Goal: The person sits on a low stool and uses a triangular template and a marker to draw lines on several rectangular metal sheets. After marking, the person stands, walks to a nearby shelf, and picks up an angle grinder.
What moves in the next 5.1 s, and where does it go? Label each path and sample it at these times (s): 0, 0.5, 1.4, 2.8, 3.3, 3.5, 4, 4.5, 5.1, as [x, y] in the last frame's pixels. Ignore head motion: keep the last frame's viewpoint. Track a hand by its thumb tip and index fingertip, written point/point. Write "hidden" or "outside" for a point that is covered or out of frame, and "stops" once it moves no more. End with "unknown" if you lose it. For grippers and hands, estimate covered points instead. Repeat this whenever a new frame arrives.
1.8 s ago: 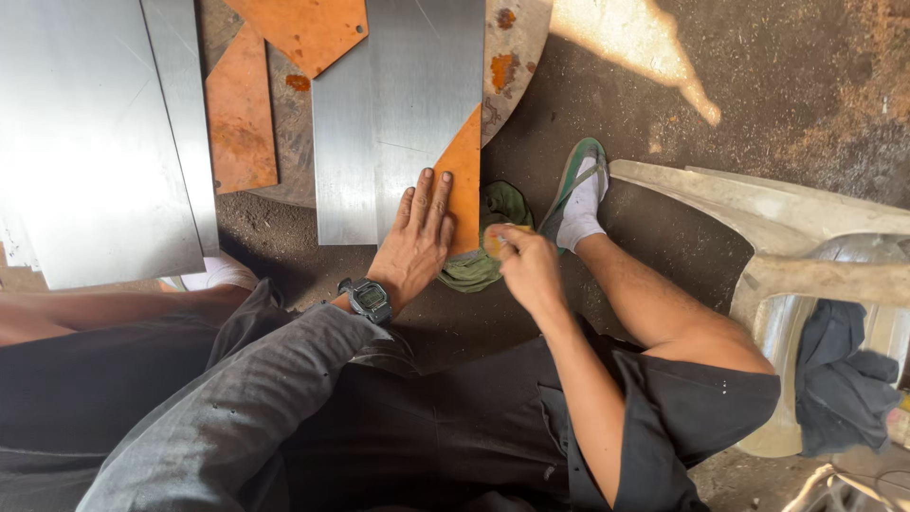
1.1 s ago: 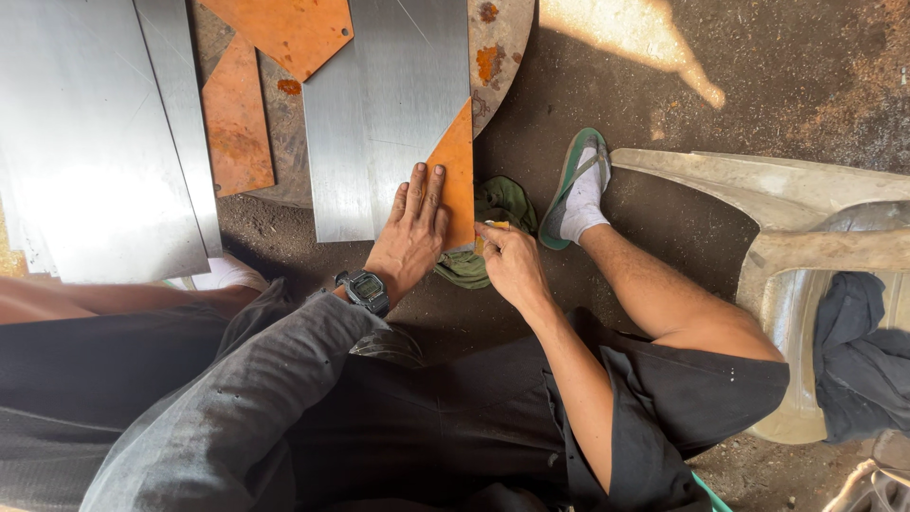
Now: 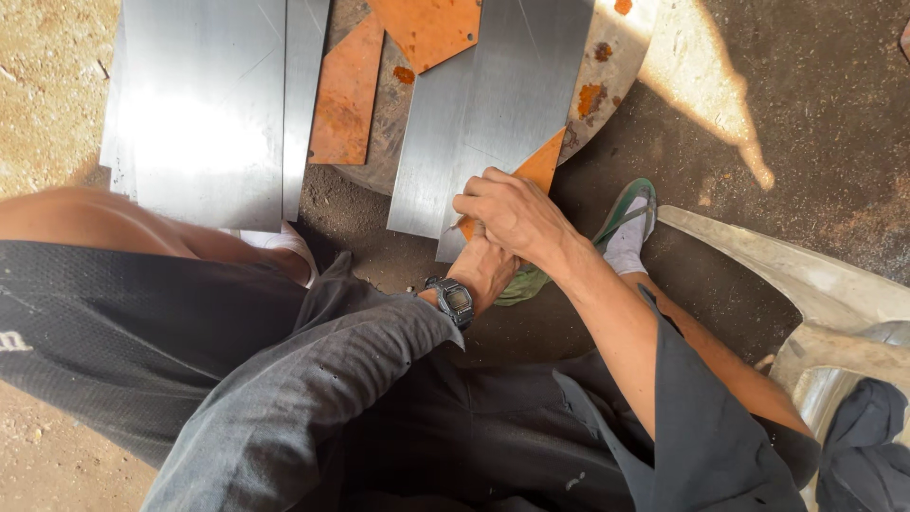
orange triangular template: [526, 185] [527, 186] [523, 198] [529, 204] [534, 183] [529, 183] [530, 184] [533, 184] [522, 198]
small yellow marking tool: [469, 218] [469, 218] [605, 135] [554, 220] [487, 207] [463, 225] hidden hidden [537, 154]
left hand: [499, 272]/[510, 249] [492, 279]/[505, 248] [497, 251]/[505, 208] [502, 248]/[505, 221] [493, 264]/[512, 227] [493, 269]/[502, 250] [492, 266]/[508, 227] [489, 268]/[503, 234] [502, 251]/[508, 212]
right hand: [482, 217]/[471, 211] [485, 220]/[477, 212] [601, 146]/[596, 119] [553, 226]/[550, 190] [515, 207]/[502, 202] [474, 224]/[469, 219] [490, 206]/[488, 203] [485, 211]/[482, 209] [562, 147]/[546, 152]

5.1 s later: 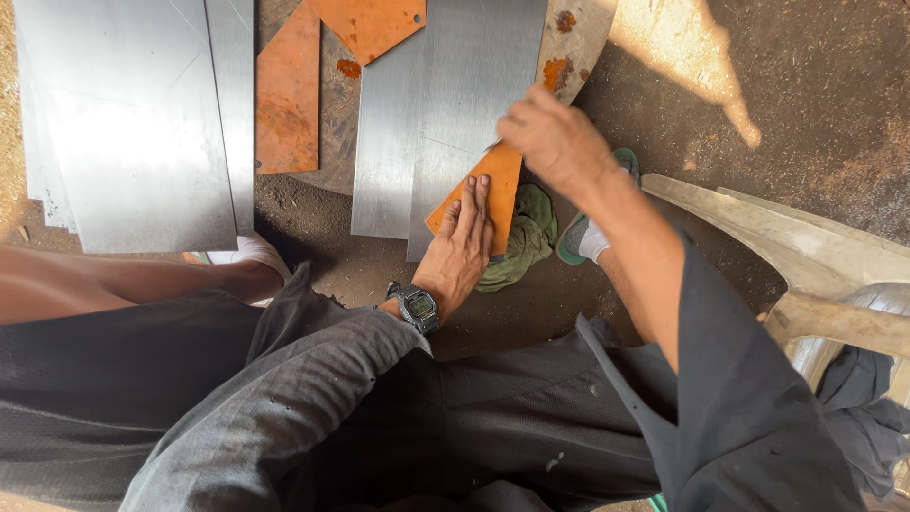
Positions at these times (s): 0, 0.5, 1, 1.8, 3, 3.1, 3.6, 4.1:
orange triangular template: [485, 192] [491, 198] [484, 244] [266, 31] [280, 55] stops
small yellow marking tool: [500, 141] [602, 172] [535, 236] [503, 272] [506, 315] [534, 316] [535, 287] [535, 257]
rectangular metal sheet: [475, 92] [475, 92] [475, 92] [482, 87] [489, 133] [509, 138] [611, 133] [493, 58]
left hand: [473, 245]/[475, 204] [467, 258]/[481, 213] [451, 289]/[474, 255] [262, 82]/[280, 64] [431, 195]/[422, 211] [453, 183]/[442, 200] [551, 148]/[535, 170] [417, 114]/[435, 124]
right hand: [526, 131]/[509, 138] [605, 184]/[595, 163] [528, 231]/[524, 231] [507, 252]/[496, 253] [513, 301]/[503, 305] [543, 296]/[536, 300] [662, 253]/[653, 239] [507, 260]/[514, 264]

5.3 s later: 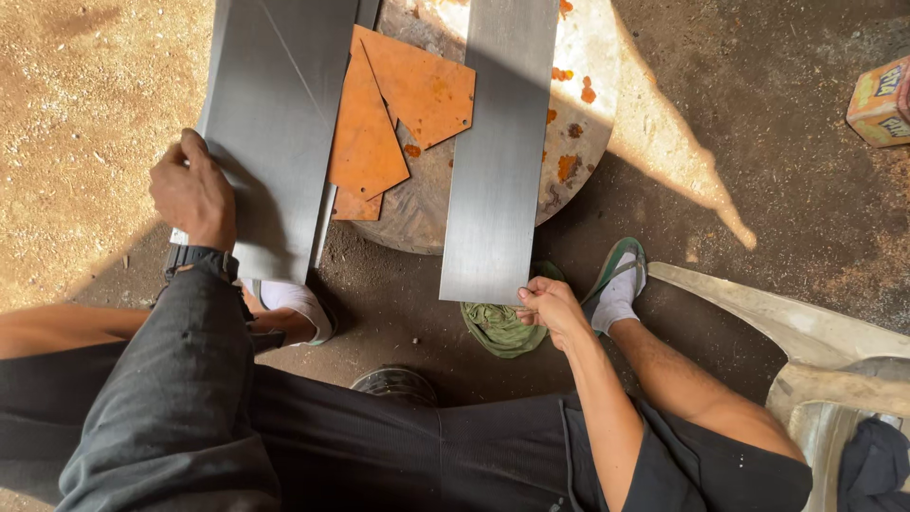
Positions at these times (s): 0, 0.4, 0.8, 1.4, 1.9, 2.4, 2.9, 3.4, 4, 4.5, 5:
orange triangular template: [364, 137] [364, 137] [371, 134] [371, 124] [455, 216] [467, 262] [484, 252] stops
small yellow marking tool: hidden hidden hidden hidden [530, 319] [565, 275] [559, 269] [542, 263] stops
rectangular metal sheet: [277, 125] [307, 216] stops
rectangular metal sheet: [500, 135] [505, 143] [511, 147] [526, 152] [520, 162] [501, 204] stops
left hand: [188, 134]/[206, 165] [383, 148]/[382, 123] [441, 177]/[437, 139] [402, 181]/[374, 124] [449, 262]/[461, 248] [428, 270]/[431, 236] [448, 266]/[457, 237] [442, 279]/[466, 241] stops
right hand: [519, 289]/[520, 296] [517, 292]/[516, 300] [518, 294]/[515, 302] [542, 291]/[541, 298] [530, 298]/[530, 306] [559, 289]/[559, 281] [524, 303]/[549, 268] [510, 299]/[525, 262] stops

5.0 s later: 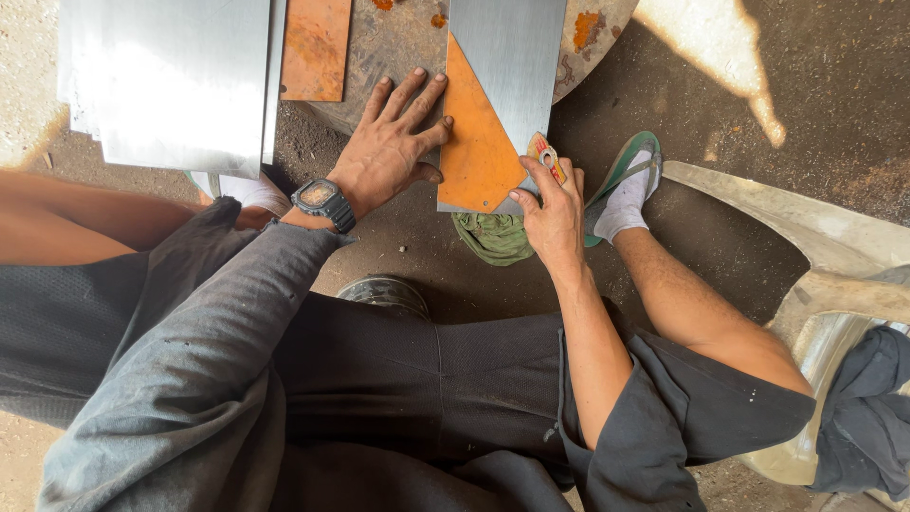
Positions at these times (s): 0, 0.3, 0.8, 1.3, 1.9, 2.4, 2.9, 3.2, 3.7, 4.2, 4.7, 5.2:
small yellow marking tool: [547, 159] [548, 158] [547, 159] [548, 158] [548, 159] [547, 157] [547, 158] [546, 162] [481, 228] [454, 218] [457, 217] [500, 225]
left hand: [434, 181]/[450, 126] [436, 182]/[449, 128] [435, 180]/[446, 132] [435, 181]/[446, 133] [435, 181]/[446, 133] [436, 180]/[446, 132] [446, 178]/[446, 132] [449, 186]/[456, 130] [445, 173]/[467, 134] [436, 167]/[473, 124] [436, 162]/[468, 126] [436, 172]/[468, 129]
right hand: [509, 196]/[523, 158] [510, 196]/[522, 158] [509, 196]/[521, 158] [509, 196]/[522, 157] [510, 195]/[521, 158] [509, 195]/[520, 158] [509, 196]/[521, 159] [521, 191]/[524, 160] [496, 238]/[492, 227] [471, 225]/[464, 212] [476, 225]/[469, 212] [517, 239]/[512, 227]

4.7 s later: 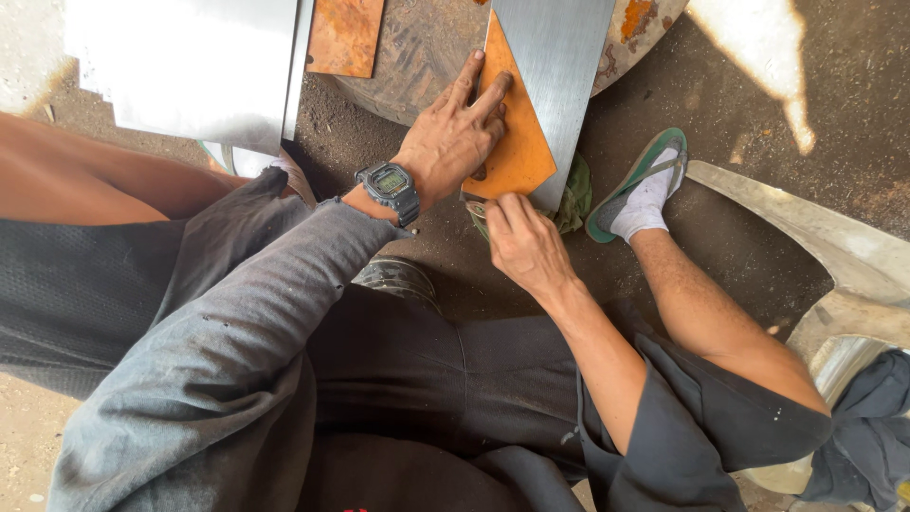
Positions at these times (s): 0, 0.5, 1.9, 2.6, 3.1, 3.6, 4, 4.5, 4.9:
orange triangular template: [509, 128] [509, 133] [509, 135] [508, 133] [509, 135] [513, 133] [509, 128] [508, 135] [486, 165]
small yellow marking tool: [479, 210] [523, 222] [535, 221] [570, 171] [525, 58] [510, 10] [568, 168] [552, 216] [517, 246]
rectangular metal sheet: [546, 60] [546, 60] [546, 60] [546, 60] [546, 60] [546, 60] [546, 60] [538, 29] [533, 51]
left hand: [461, 151]/[498, 115] [460, 161]/[498, 118] [466, 152]/[491, 119] [464, 147]/[495, 113] [467, 153]/[495, 124] [471, 147]/[493, 122] [464, 150]/[494, 116] [471, 172]/[499, 117] [448, 198]/[478, 145]
right hand: [499, 221]/[492, 206] [540, 237]/[536, 225] [520, 224]/[544, 213] [570, 181]/[583, 181] [525, 69]/[539, 60] [511, 27]/[526, 17] [572, 183]/[585, 177] [557, 204]/[551, 197] [526, 234]/[515, 236]

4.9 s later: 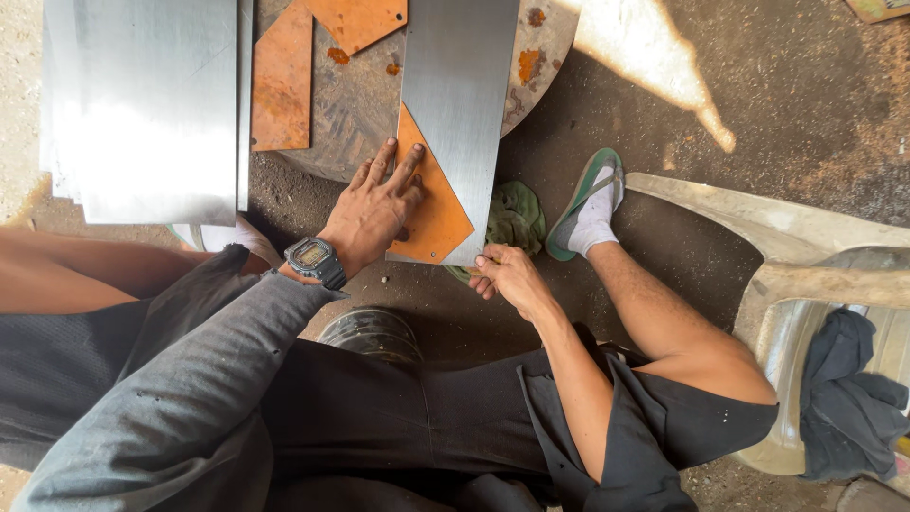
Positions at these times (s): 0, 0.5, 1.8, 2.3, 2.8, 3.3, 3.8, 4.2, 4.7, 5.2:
orange triangular template: [427, 202] [409, 216] [457, 153] [459, 158] stops
small yellow marking tool: [473, 272] [463, 289] [497, 236] stops
rectangular metal sheet: [454, 102] [447, 124] [443, 133] stops
left hand: [398, 236]/[417, 186] [400, 233]/[378, 196] [417, 149]/[445, 124] [426, 163]/[449, 127] [425, 162]/[448, 128] [426, 165]/[448, 129] [426, 165]/[448, 128] [424, 162]/[449, 127] [422, 156]/[448, 128] [416, 137]/[444, 139]
right hand: [479, 259]/[471, 263] [464, 275]/[459, 286] [470, 247]/[478, 248] [468, 255]/[473, 257] stops

